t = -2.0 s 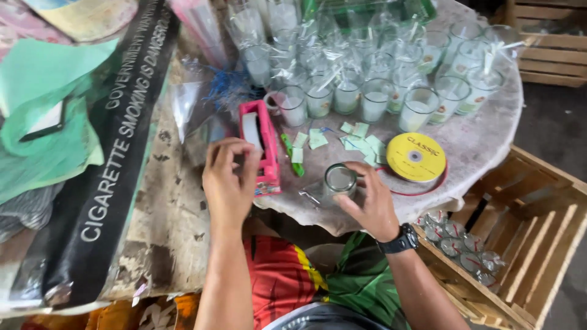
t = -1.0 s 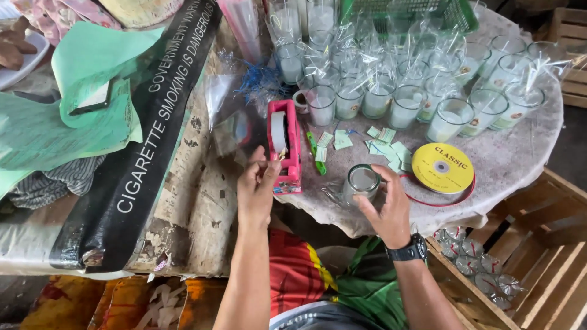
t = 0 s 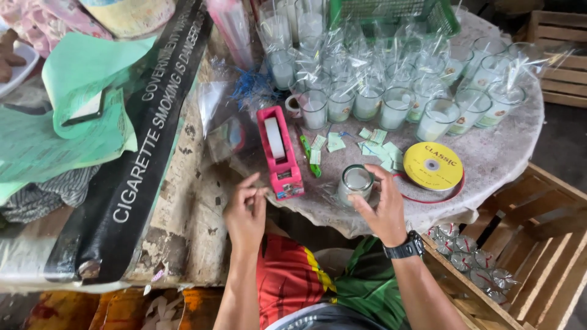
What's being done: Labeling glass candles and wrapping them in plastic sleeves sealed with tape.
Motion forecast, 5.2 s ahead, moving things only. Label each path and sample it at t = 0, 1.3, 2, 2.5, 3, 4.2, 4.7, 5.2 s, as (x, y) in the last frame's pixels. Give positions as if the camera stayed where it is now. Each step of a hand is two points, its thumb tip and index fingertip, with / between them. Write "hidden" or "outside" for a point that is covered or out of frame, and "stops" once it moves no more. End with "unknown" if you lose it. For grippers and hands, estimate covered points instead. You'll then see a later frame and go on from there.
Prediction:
left hand: (258, 191)/(257, 195) (355, 166)/(354, 164) (355, 159)/(351, 159) (355, 162)/(349, 162) (354, 162)/(353, 167) (327, 200)/(321, 184) (270, 162)/(270, 181) (284, 189)/(287, 192)
right hand: (349, 197)/(367, 167) (358, 177)/(359, 180) (358, 174)/(357, 168) (349, 195)/(360, 164) (350, 197)/(360, 171) (343, 201)/(359, 167) (324, 207)/(342, 183) (283, 222)/(282, 201)

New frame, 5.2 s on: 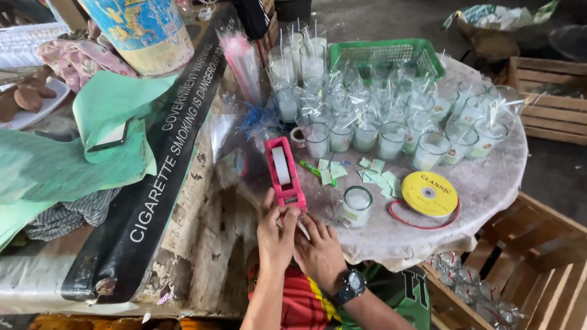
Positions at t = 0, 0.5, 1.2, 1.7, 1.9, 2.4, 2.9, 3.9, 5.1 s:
left hand: (292, 210)/(294, 212) (301, 225)/(301, 229) (294, 227)/(300, 226) (352, 213)/(359, 213) (353, 211)/(360, 212) (360, 211)/(363, 204) (367, 210)/(364, 210) (350, 182)/(345, 189) (374, 208)/(345, 175)
right hand: (290, 241)/(289, 221) (298, 246)/(295, 225) (368, 227)/(371, 205) (354, 222)/(368, 186) (357, 227)/(372, 183) (361, 216)/(370, 181) (362, 218)/(360, 199) (352, 219)/(354, 203) (363, 213)/(356, 194)

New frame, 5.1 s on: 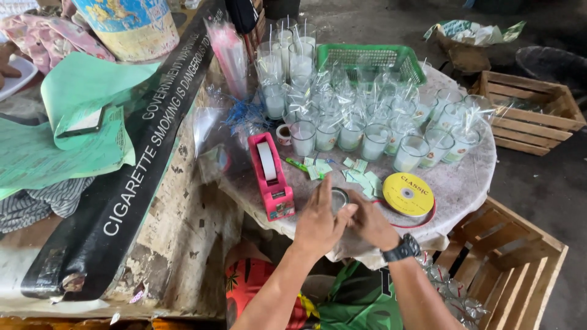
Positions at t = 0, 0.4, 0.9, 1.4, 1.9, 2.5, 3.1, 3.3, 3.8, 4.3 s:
glass candle in clear plastic sleeve: (337, 205) (331, 204) (355, 203) (369, 226) (380, 263) (369, 231) (390, 256) (386, 251) (442, 192) (448, 103)
left hand: (355, 207)/(328, 173) (335, 231)/(315, 203) (350, 222)/(338, 193) (366, 233)/(356, 203) (392, 289)/(400, 265) (361, 228)/(359, 210) (343, 222)/(331, 193) (364, 230)/(369, 221) (437, 197)/(466, 151) (444, 108)/(464, 88)
right hand: (343, 212)/(337, 193) (323, 208)/(328, 180) (380, 191)/(375, 179) (401, 217)/(385, 214) (397, 237)/(378, 236) (452, 241)/(403, 205) (425, 244)/(397, 232) (421, 243)/(391, 233) (458, 210)/(457, 185) (457, 161)/(458, 153)

